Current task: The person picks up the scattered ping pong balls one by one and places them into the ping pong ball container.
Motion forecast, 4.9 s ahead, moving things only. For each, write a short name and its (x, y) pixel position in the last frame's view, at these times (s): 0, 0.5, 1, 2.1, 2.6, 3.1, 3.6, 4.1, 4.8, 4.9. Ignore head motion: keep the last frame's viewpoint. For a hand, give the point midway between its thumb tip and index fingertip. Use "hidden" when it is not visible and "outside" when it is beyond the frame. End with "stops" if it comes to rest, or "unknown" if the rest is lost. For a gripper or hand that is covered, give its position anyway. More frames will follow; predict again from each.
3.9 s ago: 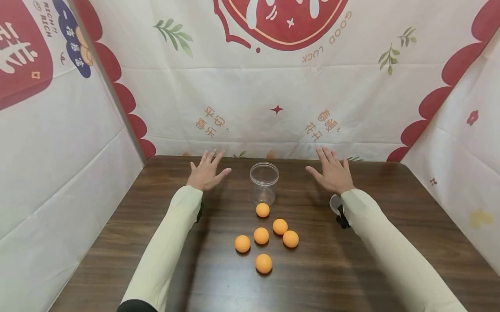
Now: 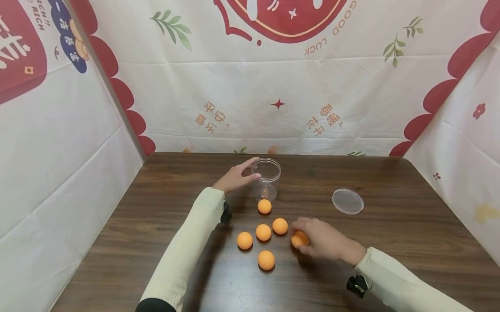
orange ping pong ball: (300, 240) (301, 223) (299, 194) (282, 165) (275, 163) (273, 167) (269, 184) stops
right hand: (303, 242) (304, 225) (303, 196) (286, 165) (279, 164) (277, 167) (278, 168) (278, 168) (283, 170) (285, 171)

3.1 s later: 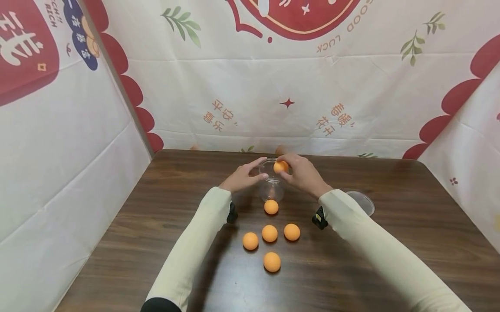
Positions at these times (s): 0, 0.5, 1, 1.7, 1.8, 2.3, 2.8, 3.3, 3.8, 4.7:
orange ping pong ball: (281, 167) (276, 184) stops
right hand: (285, 167) (286, 168) (287, 168) (292, 171) (293, 172) (296, 187) (295, 200) (294, 213) (294, 223) (296, 235)

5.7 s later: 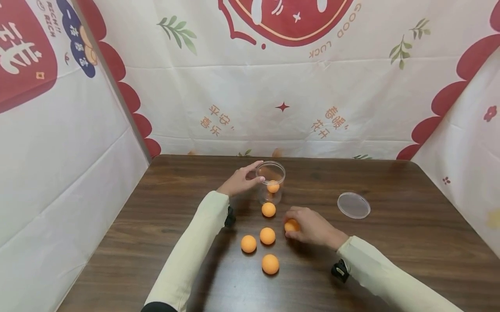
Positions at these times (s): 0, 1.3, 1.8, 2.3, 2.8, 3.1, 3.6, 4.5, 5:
orange ping pong ball: (292, 226) (285, 185) (279, 173) (279, 169) (277, 169) (277, 171) (276, 173) (272, 194) (272, 194)
right hand: (293, 229) (286, 186) (280, 173) (280, 168) (279, 168) (278, 170) (278, 171) (278, 173) (281, 175)

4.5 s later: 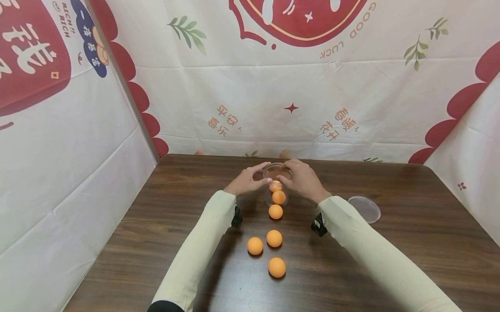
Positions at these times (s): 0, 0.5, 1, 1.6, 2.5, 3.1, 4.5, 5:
orange ping pong ball: (276, 211) (276, 211) (276, 211) (276, 211) (276, 212) (279, 217) (300, 197) (306, 178)
right hand: (286, 175) (289, 177) (293, 183) (289, 200) (281, 211) (282, 220) (300, 199) (307, 179)

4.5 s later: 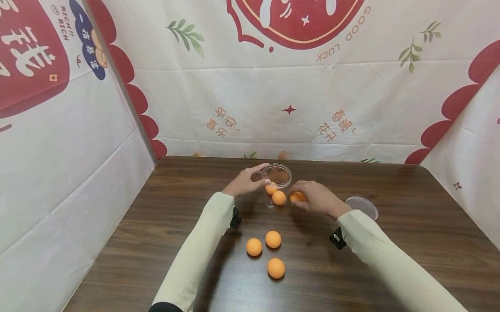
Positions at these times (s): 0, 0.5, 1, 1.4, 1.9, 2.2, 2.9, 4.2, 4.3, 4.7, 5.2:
orange ping pong ball: (298, 198) (304, 179) (299, 169) (287, 171) (281, 171) (281, 172) (277, 176) (269, 191) stops
right hand: (298, 199) (305, 180) (300, 170) (288, 172) (282, 173) (281, 174) (282, 174) (293, 173) stops

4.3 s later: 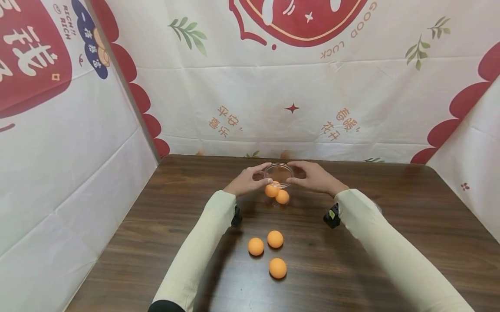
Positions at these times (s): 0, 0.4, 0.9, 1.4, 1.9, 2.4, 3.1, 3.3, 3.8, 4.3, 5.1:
orange ping pong ball: (256, 246) (256, 246) (256, 246) (256, 246) (256, 246) (256, 246) (256, 246) (256, 246) (257, 249) (256, 250) (252, 224)
left hand: (279, 171) (279, 172) (279, 172) (279, 172) (271, 176) (273, 198) (277, 238) (276, 244) (271, 254) (269, 253) (265, 227)

